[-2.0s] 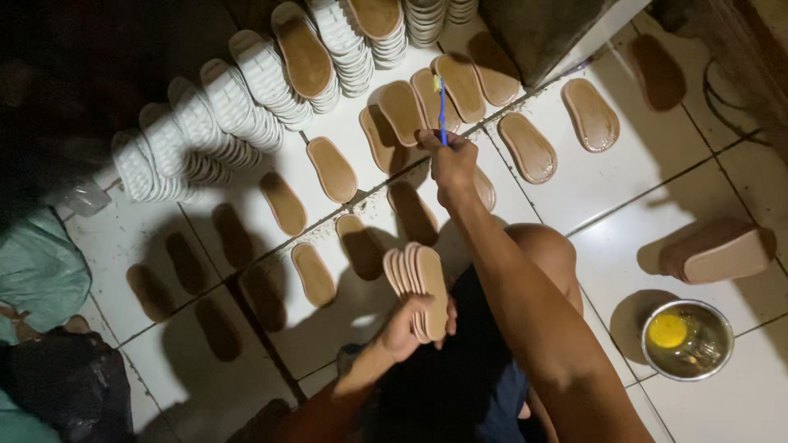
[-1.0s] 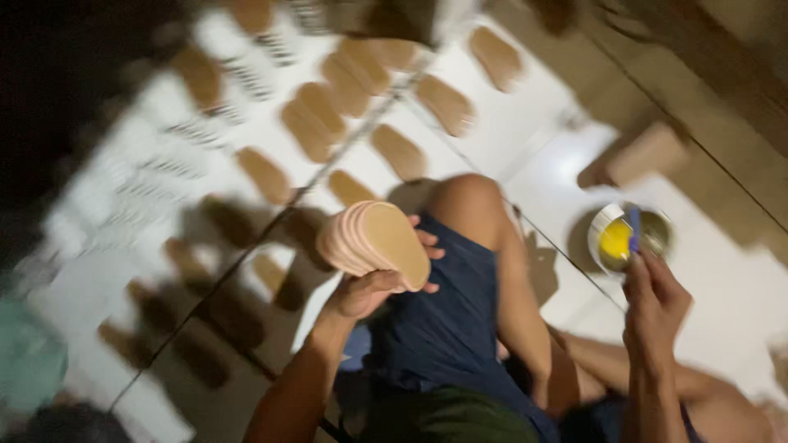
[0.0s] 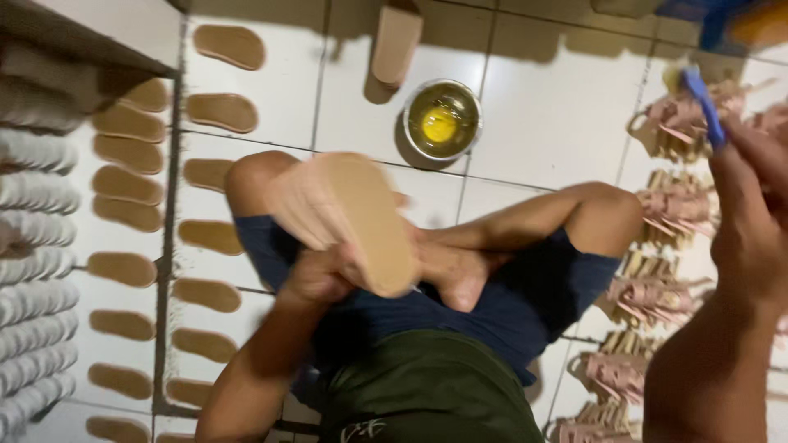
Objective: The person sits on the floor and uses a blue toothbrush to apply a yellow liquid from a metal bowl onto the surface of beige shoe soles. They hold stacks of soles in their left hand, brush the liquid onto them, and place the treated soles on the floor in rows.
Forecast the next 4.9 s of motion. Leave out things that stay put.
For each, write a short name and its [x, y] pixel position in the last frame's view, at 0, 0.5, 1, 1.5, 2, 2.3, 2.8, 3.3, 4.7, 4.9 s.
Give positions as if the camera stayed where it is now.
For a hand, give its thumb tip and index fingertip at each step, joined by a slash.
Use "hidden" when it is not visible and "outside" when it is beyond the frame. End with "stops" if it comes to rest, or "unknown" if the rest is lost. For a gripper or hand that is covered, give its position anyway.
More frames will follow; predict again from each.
blue toothbrush: [703, 103] [272, 162] [61, 65] outside outside outside hidden hidden hidden outside
stack of beige soles with pink edges: [347, 221] [178, 171] outside outside outside outside outside hidden hidden hidden
beige shoe sole: [369, 224] [327, 202] [182, 197] outside outside outside outside outside outside outside
left hand: [347, 236]/[379, 198] [128, 211]/[266, 189] outside outside unknown
right hand: [721, 167]/[713, 140] [325, 165]/[302, 134] [106, 73]/[65, 41] outside outside outside unknown

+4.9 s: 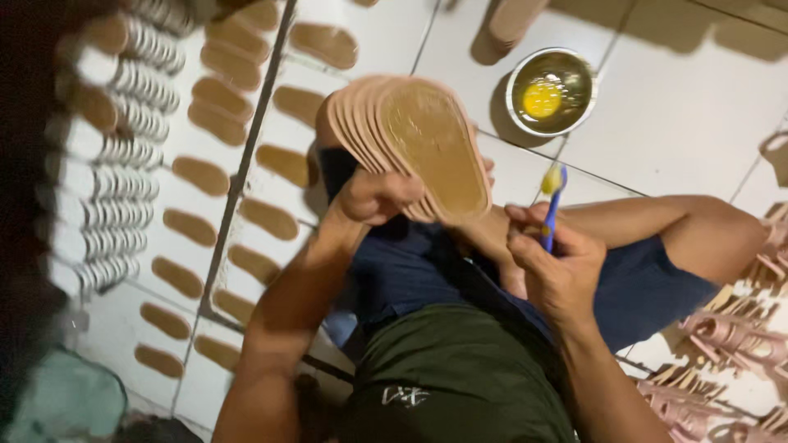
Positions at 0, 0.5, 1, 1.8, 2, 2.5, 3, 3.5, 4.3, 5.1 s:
blue toothbrush: [553, 207] [331, 30] [137, 27] [179, 101] [322, 92] [420, 74] [545, 123] [417, 168] [447, 84] [433, 123]
stack of beige soles with pink edges: [410, 145] [254, 95] [106, 135] outside [48, 166] [178, 142] [348, 131] [366, 129] [349, 77] [423, 109]
beige shoe sole: [436, 148] [306, 55] [159, 66] [154, 132] stops
beige shoe sole: hidden [268, 84] [107, 126] [6, 164] [56, 162] [196, 145] [365, 138] [384, 137] [383, 71] [453, 124]
left hand: [411, 189]/[462, 138] [279, 104]/[290, 94] [110, 115]/[117, 114] outside/[18, 141] [59, 181]/[73, 133] [180, 148]/[251, 127] [327, 146]/[401, 136] [335, 144]/[414, 141] [414, 97]/[364, 20] [434, 169]/[461, 122]
right hand: [515, 237]/[518, 212] [316, 71]/[316, 81] [139, 50]/[146, 61] [187, 118]/[189, 101] [326, 112]/[334, 99] [433, 91]/[434, 83] [566, 150]/[569, 130] [454, 181]/[447, 159] [464, 131]/[470, 101] [479, 143]/[478, 115]

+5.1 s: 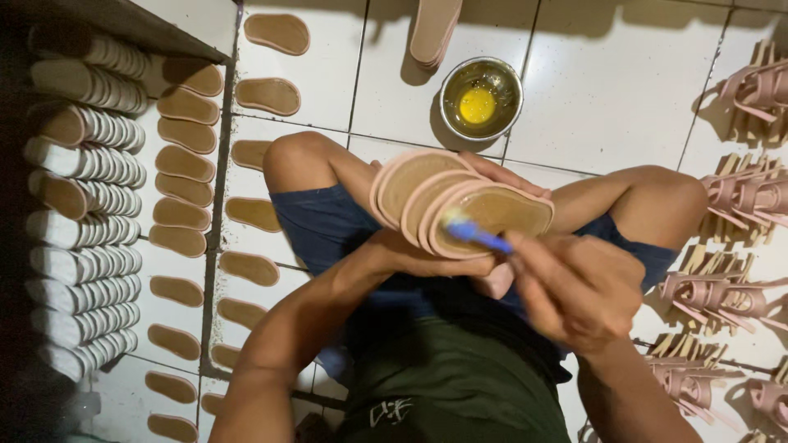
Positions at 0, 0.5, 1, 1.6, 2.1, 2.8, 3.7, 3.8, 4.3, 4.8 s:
blue toothbrush: [480, 236] [543, 206] [524, 266] [479, 351] [479, 351] [517, 312] [315, 207] [239, 201] [122, 245] [150, 264]
stack of beige soles with pink edges: [458, 209] [498, 208] [500, 258] [454, 305] [432, 323] [402, 370] [245, 262] [164, 284] [135, 315] [129, 328]
beige shoe sole: [492, 220] [510, 238] [501, 282] [467, 310] [445, 324] [434, 328] [284, 214] [227, 213] [137, 260] [147, 266]
beige shoe sole: hidden hidden hidden hidden hidden hidden [260, 254] [171, 272] [142, 307] [134, 320]
left hand: [483, 268]/[500, 216] [497, 279]/[539, 231] [476, 329]/[521, 307] [424, 359]/[473, 338] [390, 374]/[443, 347] [481, 354]/[464, 320] [263, 262]/[262, 241] [175, 268]/[179, 257] [147, 303]/[150, 296] [140, 312]/[134, 310]
right hand: [532, 248]/[530, 228] [577, 222]/[578, 202] [570, 272]/[565, 250] [520, 356]/[512, 339] [517, 363]/[520, 345] [545, 350]/[552, 331] [310, 246]/[315, 251] [247, 241]/[253, 248] [130, 267]/[140, 273] [157, 282]/[163, 283]

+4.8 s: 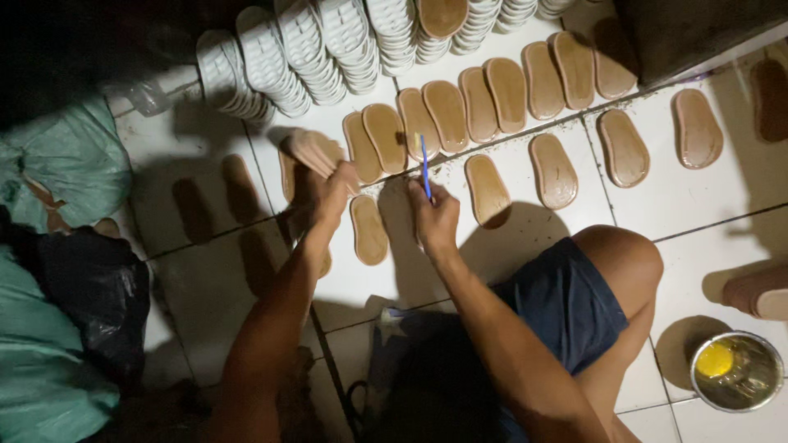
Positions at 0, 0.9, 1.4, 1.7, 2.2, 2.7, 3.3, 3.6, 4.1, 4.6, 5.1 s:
blue toothbrush: [424, 167] [769, 384] [787, 439] outside outside outside outside outside outside outside outside
stack of beige soles with pink edges: [320, 158] outside outside outside outside outside outside outside outside outside outside
beige shoe sole: [330, 158] outside outside outside outside outside outside outside outside outside outside
left hand: [344, 161]/[337, 149] outside outside outside outside outside outside outside outside outside outside
right hand: [412, 186]/[407, 186] [765, 414]/[764, 397] outside outside outside outside outside outside outside outside outside

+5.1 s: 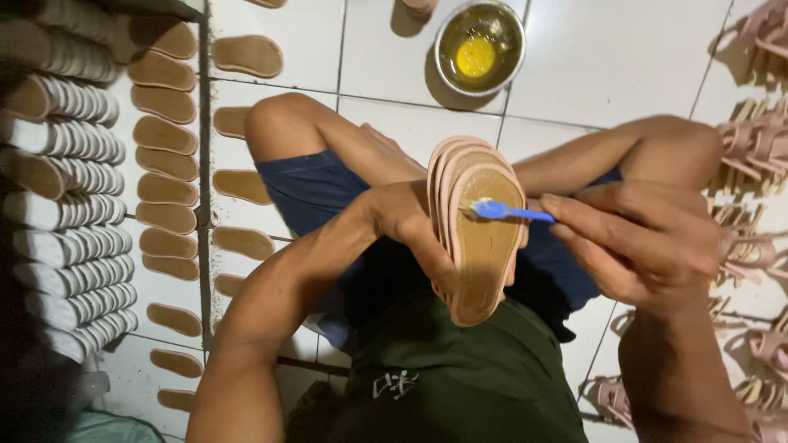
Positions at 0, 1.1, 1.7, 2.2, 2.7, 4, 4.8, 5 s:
blue toothbrush: [511, 212] [483, 163] [340, 115] [107, 159] [99, 251] [95, 281] [14, 223] [60, 153]
stack of beige soles with pink edges: [477, 225] [366, 210] [299, 159] [85, 317] [95, 302] [98, 336] [53, 270] [74, 243]
beige shoe sole: [485, 242] [392, 205] [316, 145] [103, 293] [90, 272] [90, 295] [102, 308] [102, 308]
left hand: [444, 287]/[497, 272] [427, 217]/[357, 152] [312, 182]/[317, 159] [105, 309]/[103, 300] [108, 294]/[109, 278] [111, 328]/[117, 320] [43, 269]/[101, 251] [5, 282]/[78, 225]
right hand: [560, 222]/[553, 194] [512, 205]/[515, 179] [383, 138]/[366, 122] [141, 167]/[132, 160] [113, 272]/[129, 274] [103, 297]/[116, 297] [32, 250]/[13, 218] [81, 198]/[63, 169]

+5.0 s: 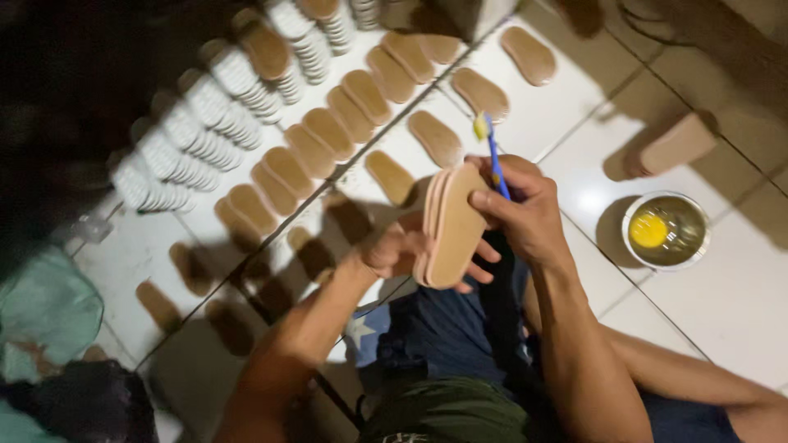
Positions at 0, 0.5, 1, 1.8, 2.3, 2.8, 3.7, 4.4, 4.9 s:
blue toothbrush: [494, 158] [667, 241] [706, 265] [769, 398] [749, 430] outside [692, 407] [728, 422] [768, 409]
stack of beige soles with pink edges: [451, 226] [608, 287] [639, 270] [747, 393] [751, 441] [754, 361] [717, 383] [672, 385] [728, 422]
left hand: [427, 234]/[484, 225] [608, 329]/[642, 285] [652, 317]/[663, 265] [727, 416]/[743, 411] outside [778, 402]/outside outside/[773, 389] [645, 433]/[668, 423] outside
right hand: [472, 194]/[470, 162] [677, 267]/[680, 255] [724, 298]/[723, 285] outside outside [779, 417]/outside [741, 441]/[760, 430] outside/[781, 437] outside

